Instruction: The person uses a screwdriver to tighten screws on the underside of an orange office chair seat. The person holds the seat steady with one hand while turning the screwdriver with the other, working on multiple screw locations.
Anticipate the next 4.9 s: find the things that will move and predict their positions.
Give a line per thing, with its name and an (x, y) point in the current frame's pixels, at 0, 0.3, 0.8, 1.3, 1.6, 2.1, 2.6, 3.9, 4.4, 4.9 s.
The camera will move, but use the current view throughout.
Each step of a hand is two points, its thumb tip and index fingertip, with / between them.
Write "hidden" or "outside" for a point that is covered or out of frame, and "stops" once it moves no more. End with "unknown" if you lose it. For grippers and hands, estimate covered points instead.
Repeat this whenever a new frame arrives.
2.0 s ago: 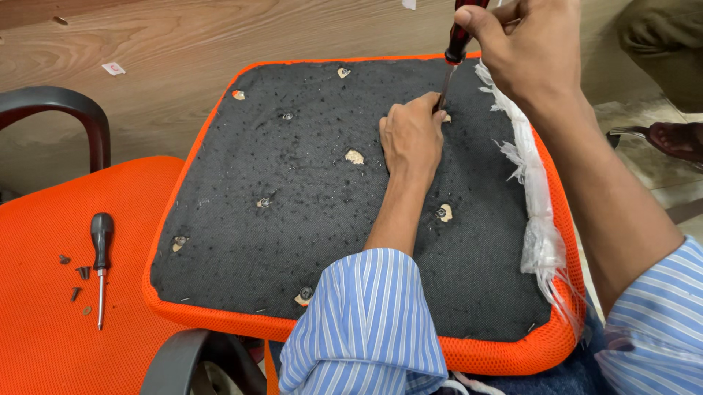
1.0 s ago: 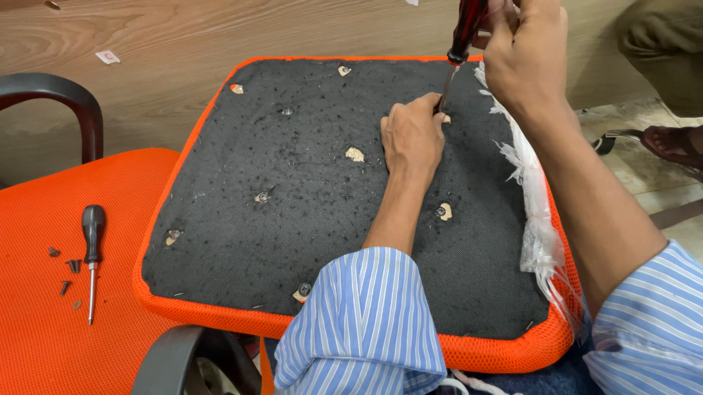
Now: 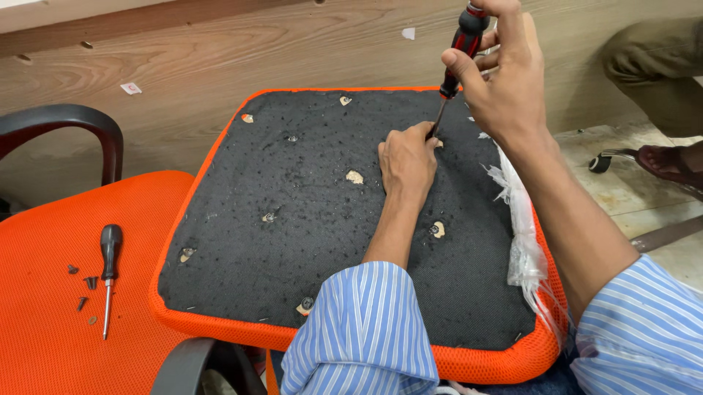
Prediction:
red and black screwdriver: (456, 71) (457, 68) (457, 67) (458, 68) (460, 73) (453, 76) (448, 77) (444, 75) stops
right hand: (450, 52)/(476, 3) (477, 48)/(480, 2) (466, 50)/outside (476, 41)/outside (456, 48)/(482, 4) (452, 61)/(473, 4) (444, 64)/(463, 6) (454, 59)/outside (435, 67)/(456, 21) (432, 64)/(459, 20)

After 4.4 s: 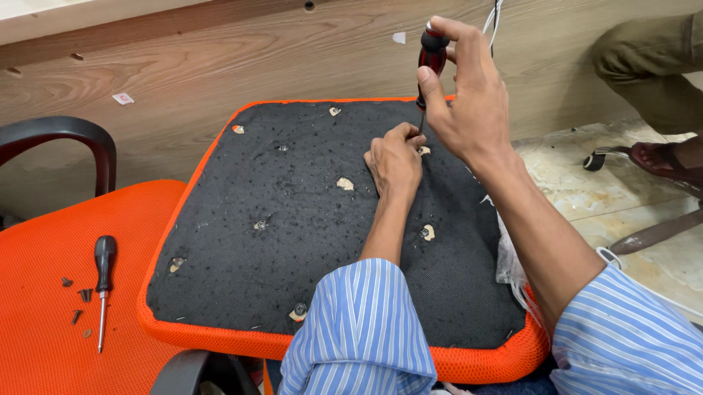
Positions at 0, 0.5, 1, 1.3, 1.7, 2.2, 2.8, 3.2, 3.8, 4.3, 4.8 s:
red and black screwdriver: (427, 81) (430, 82) (422, 81) (429, 76) (438, 79) (429, 76) (433, 81) (446, 72) (443, 72) (448, 79) (440, 81)
left hand: (419, 133)/(419, 135) (425, 137)/(420, 138) (416, 132)/(418, 134) (429, 143)/(418, 132) (431, 135)/(419, 134) (423, 129)/(422, 133) (427, 132)/(425, 133) (430, 134)/(425, 132) (431, 135)/(428, 132) (430, 135)/(423, 135) (426, 138)/(420, 137)
right hand: (423, 73)/(441, 27) (421, 69)/(445, 25) (423, 70)/(431, 20) (433, 60)/(440, 11) (455, 57)/(458, 23) (429, 57)/(437, 23) (426, 59)/(444, 22) (436, 70)/(464, 22) (437, 71)/(460, 19) (457, 68)/(481, 22) (456, 58)/(462, 30)

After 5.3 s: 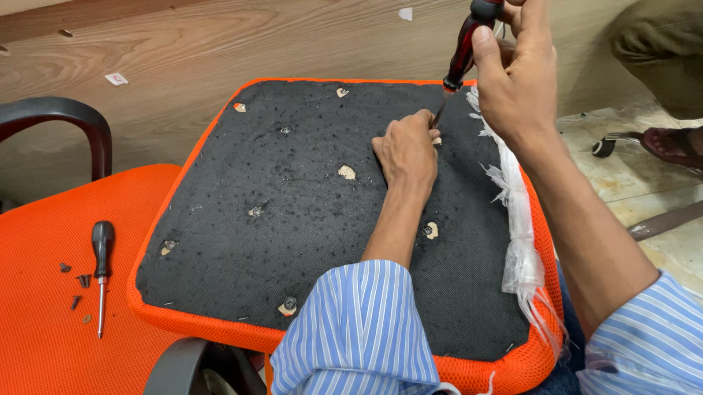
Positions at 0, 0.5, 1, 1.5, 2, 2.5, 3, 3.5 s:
left hand: (430, 131)/(429, 130) (430, 134)/(430, 118) (436, 127)/(429, 125) (437, 127)/(430, 123) (426, 138)/(429, 120) (445, 134)/(432, 120) (433, 129)/(428, 120) (435, 130)/(428, 122)
right hand: (482, 34)/outside (462, 52)/(482, 6) (465, 48)/outside (454, 42)/(474, 6) (458, 35)/outside (450, 49)/(491, 2) (461, 55)/(477, 1) (468, 44)/(479, 5)

